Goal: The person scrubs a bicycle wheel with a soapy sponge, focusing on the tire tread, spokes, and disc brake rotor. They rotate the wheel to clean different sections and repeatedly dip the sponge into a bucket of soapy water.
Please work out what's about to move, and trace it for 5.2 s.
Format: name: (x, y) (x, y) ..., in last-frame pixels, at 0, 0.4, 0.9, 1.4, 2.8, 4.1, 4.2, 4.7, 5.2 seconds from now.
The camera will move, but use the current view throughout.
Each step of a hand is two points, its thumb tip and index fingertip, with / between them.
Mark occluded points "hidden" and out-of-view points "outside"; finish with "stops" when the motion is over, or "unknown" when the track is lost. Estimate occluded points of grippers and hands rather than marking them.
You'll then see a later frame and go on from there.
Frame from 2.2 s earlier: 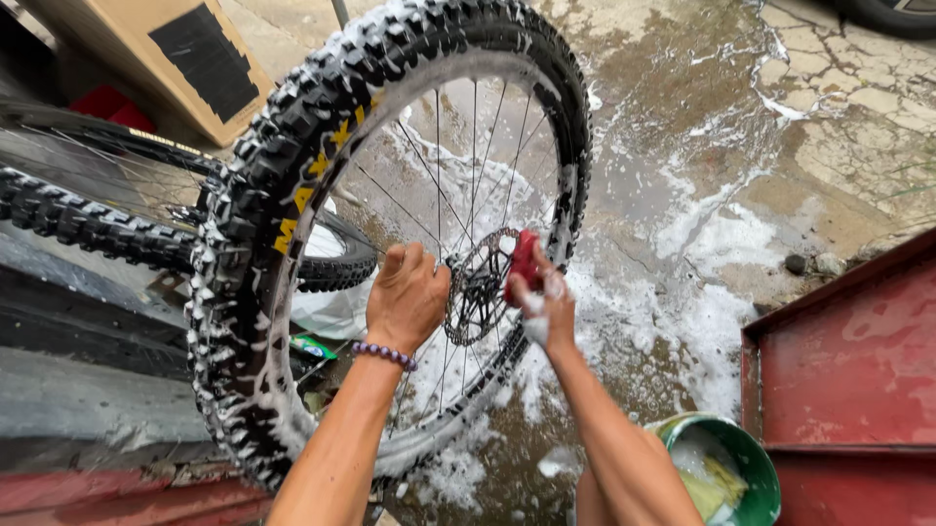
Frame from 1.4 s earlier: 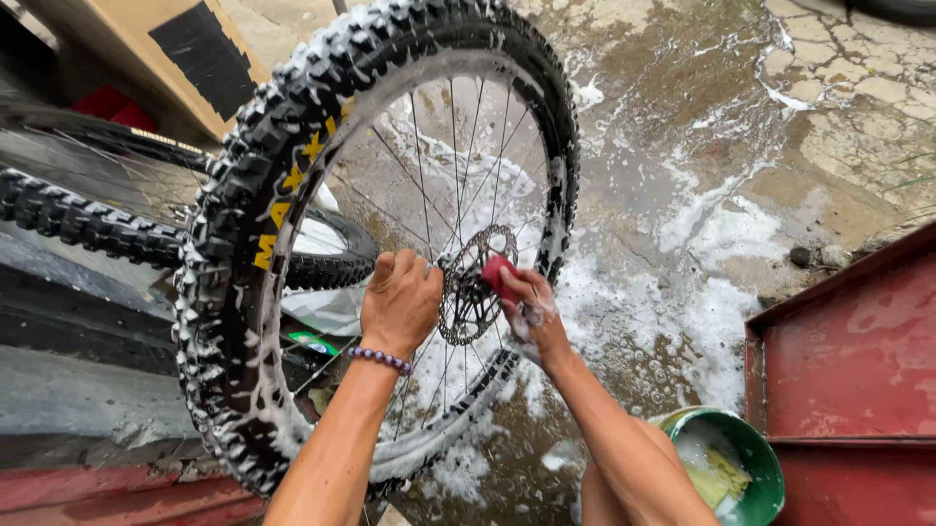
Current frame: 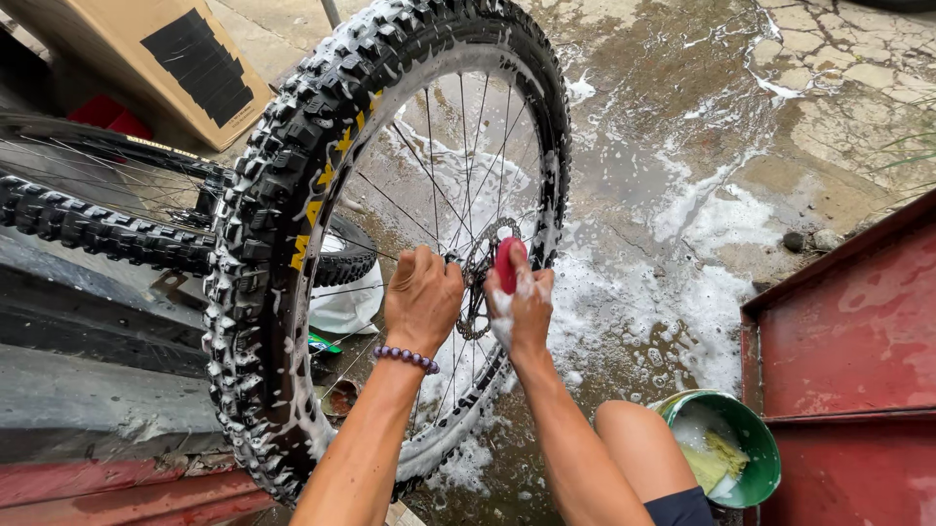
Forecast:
soapy Maxxis bicycle wheel: (398, 248) (393, 245) (393, 250) (400, 256) (375, 252) (396, 248) (412, 246) (507, 245) (495, 203)
red scrub brush: (507, 266) (497, 291) (515, 355) (499, 303) (468, 276) (555, 289) (602, 278) (726, 461) (699, 424)
left hand: (443, 273)/(440, 284) (441, 269)/(439, 283) (440, 273)/(437, 284) (448, 276)/(444, 291) (427, 279)/(426, 288) (433, 286)/(429, 298) (445, 287)/(443, 297) (409, 226)/(304, 130) (402, 128)/(317, 93)
right hand: (489, 286)/(511, 255) (482, 304)/(500, 268) (499, 360)/(511, 329) (485, 318)/(499, 286) (467, 296)/(477, 258) (543, 305)/(557, 272) (588, 290)/(606, 256) (703, 446)/(719, 435) (678, 425)/(688, 424)

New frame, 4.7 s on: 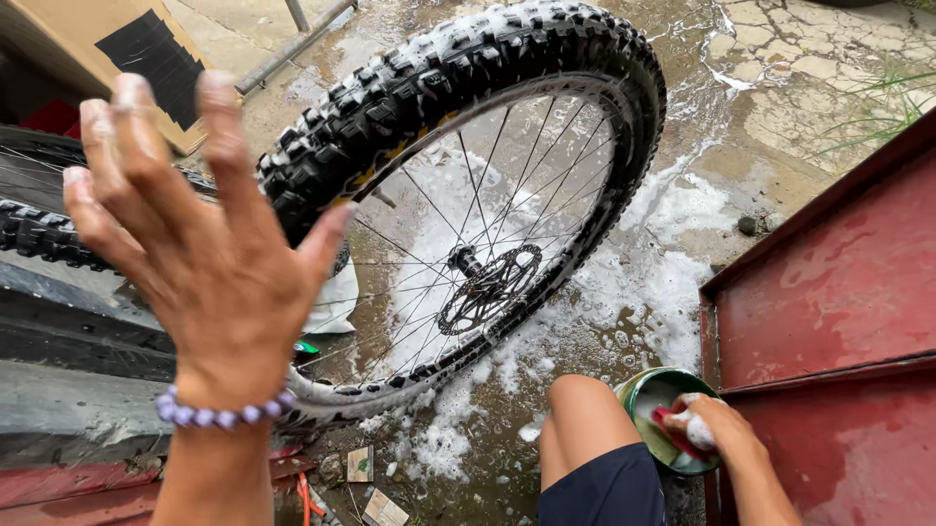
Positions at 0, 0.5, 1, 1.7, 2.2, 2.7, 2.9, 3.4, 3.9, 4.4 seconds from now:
soapy Maxxis bicycle wheel: (453, 226) (445, 187) (454, 170) (462, 171) (459, 189) (459, 183) (457, 183) (461, 175) stops
red scrub brush: (679, 431) (652, 401) stops
large yellow-green sponge: hidden hidden hidden (654, 223) (436, 204) (403, 231) (502, 184) (510, 187) (591, 69) (543, 169)
left hand: (352, 210)/(227, 108) (342, 108)/(251, 73) (350, 60)/(262, 23) (330, 32)/(289, 0) (341, 46)/(294, 13) (353, 50)/(305, 16) (346, 54)/(300, 22) (348, 52)/(302, 23) (336, 65)/(292, 36) (310, 75)/(269, 47)
right hand: (662, 419)/(677, 408) (639, 401)/(648, 400) (651, 388)/(659, 385) (680, 219)/(657, 190) (455, 211)/(442, 176) (440, 231)/(419, 229) (503, 227)/(490, 199) (538, 201)/(525, 172) (572, 119)/(579, 95) (565, 183)/(569, 151)

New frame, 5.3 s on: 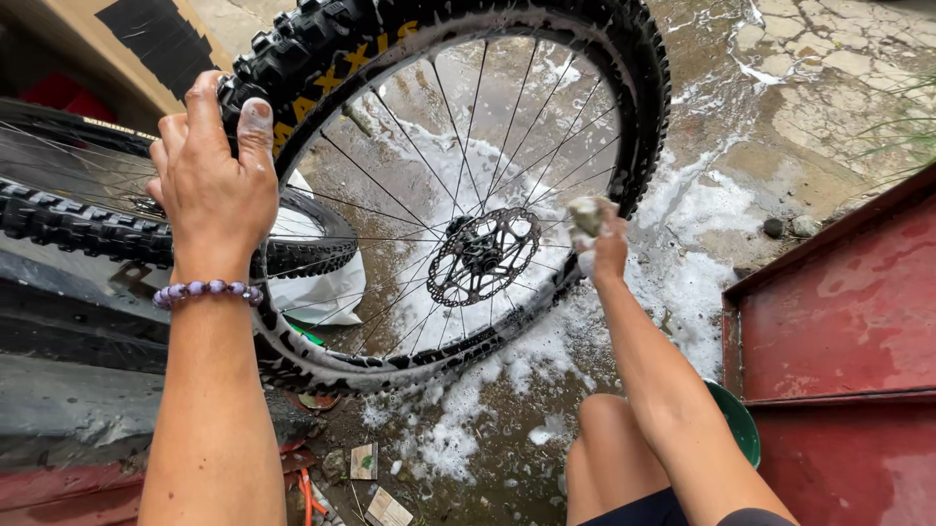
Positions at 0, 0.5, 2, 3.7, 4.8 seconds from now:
soapy Maxxis bicycle wheel: (450, 190) (429, 208) (425, 206) (501, 224) (494, 212)
large yellow-green sponge: (586, 218) (505, 306) (354, 316) (697, 488) (678, 456)
left hand: (263, 106)/(214, 79) (279, 102)/(224, 85) (314, 79)/(250, 61) (400, 139)/(356, 109) (438, 71)/(366, 11)
right hand: (605, 216)/(601, 216) (500, 314)/(512, 295) (354, 316)/(353, 323) (693, 473)/(694, 475) (534, 215)/(552, 230)

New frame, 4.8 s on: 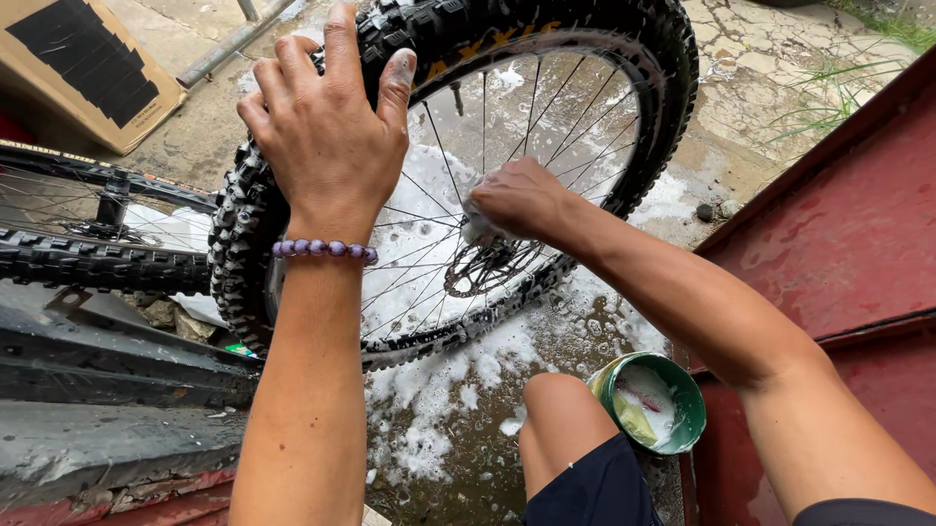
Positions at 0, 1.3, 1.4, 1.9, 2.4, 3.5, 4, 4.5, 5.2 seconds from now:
soapy Maxxis bicycle wheel: (461, 187) (469, 177) (469, 174) (464, 172) (457, 173) (445, 133) (439, 179) (436, 178) (444, 178)
small yellowish sponge: (480, 228) (512, 227) (498, 232) (534, 216) (530, 232) (482, 176) (433, 231) (447, 212) (476, 228)
left hand: (406, 55)/outside (428, 43)/outside (427, 45)/outside (401, 45)/(337, 3) (365, 52)/(306, 16) (273, 311)/(198, 301) (448, 89)/outside (424, 90)/outside (448, 82)/outside
right hand: (494, 200)/(511, 214) (515, 228)/(504, 227) (502, 228)/(479, 232) (569, 212)/(546, 208) (560, 249)/(539, 236) (499, 194)/(492, 185) (460, 229)/(447, 231) (469, 207)/(456, 199) (494, 221)/(522, 233)

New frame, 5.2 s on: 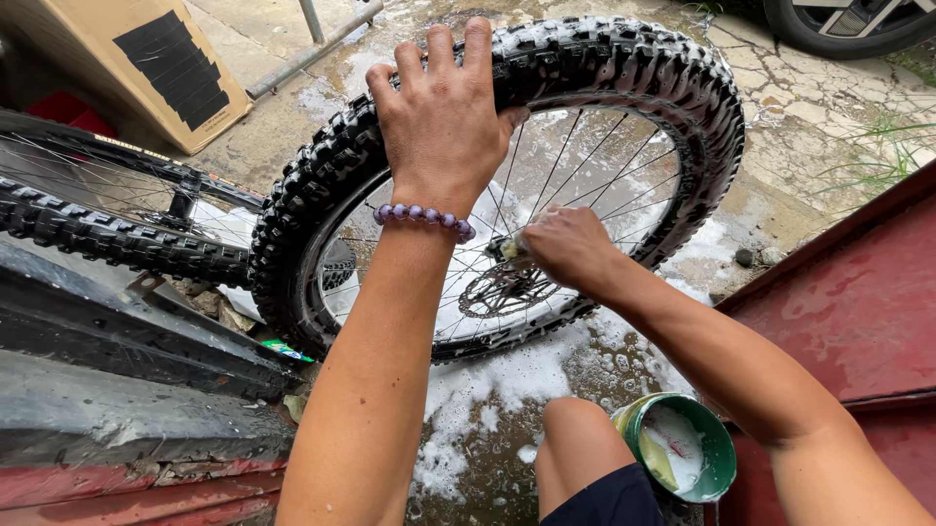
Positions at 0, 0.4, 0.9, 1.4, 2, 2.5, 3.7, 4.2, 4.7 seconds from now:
soapy Maxxis bicycle wheel: (497, 197) (498, 202) (509, 211) (503, 203) (511, 195) (514, 193) (463, 211) (480, 157) (503, 200)
small yellowish sponge: (512, 248) (535, 257) (527, 267) (527, 269) (531, 266) (528, 267) (547, 267) (576, 178) (540, 214)
left hand: (512, 113)/(473, 21) (506, 117)/(469, 26) (514, 126)/(495, 35) (530, 114)/(498, 19) (517, 101)/(510, 12) (547, 108)/(529, 14) (424, 164)/(348, 68) (289, 243)/(212, 209) (310, 244)/(237, 194)
right hand: (530, 243)/(555, 257) (532, 238)/(517, 245) (542, 272)/(542, 270) (535, 282)/(514, 267) (524, 270)/(546, 272) (528, 277)/(539, 268) (547, 281)/(539, 268) (561, 214)/(566, 206) (544, 241)/(546, 240)

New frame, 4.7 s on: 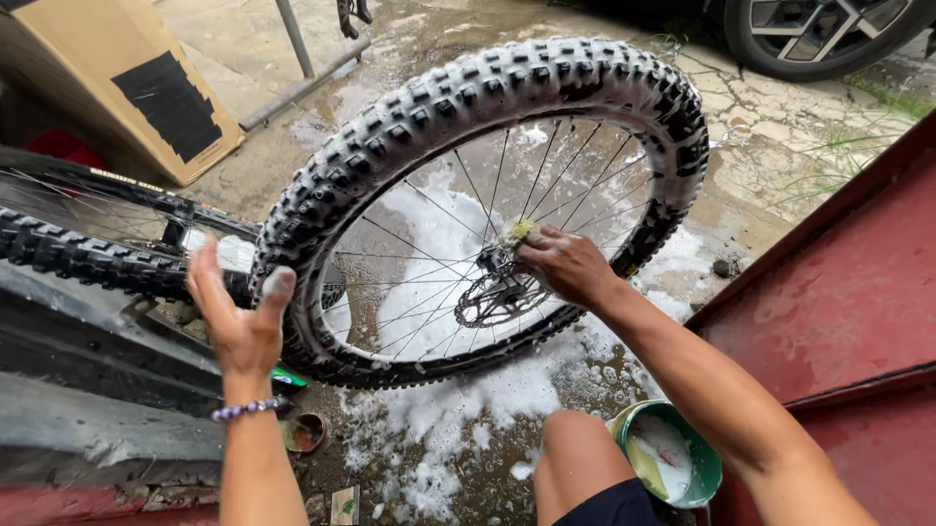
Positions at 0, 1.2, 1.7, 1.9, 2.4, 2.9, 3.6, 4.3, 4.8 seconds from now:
small yellowish sponge: (521, 234) (513, 279) (516, 283) (512, 281) (530, 270) (527, 266) (534, 253) (526, 275) (579, 212)
left hand: (296, 271)/(226, 227) (438, 165)/(416, 80) (456, 160)/(425, 72) (453, 163)/(424, 75) (453, 157)/(410, 78) (459, 153)/(423, 74) (444, 151)/(394, 76) (459, 156)/(407, 78) (455, 172)/(391, 98)
right hand: (525, 259)/(528, 258) (511, 300)/(504, 273) (498, 307)/(529, 292) (498, 306)/(534, 290) (531, 258)/(523, 257) (523, 254)/(517, 256) (551, 258)/(536, 243) (517, 305)/(536, 285) (557, 243)/(586, 242)

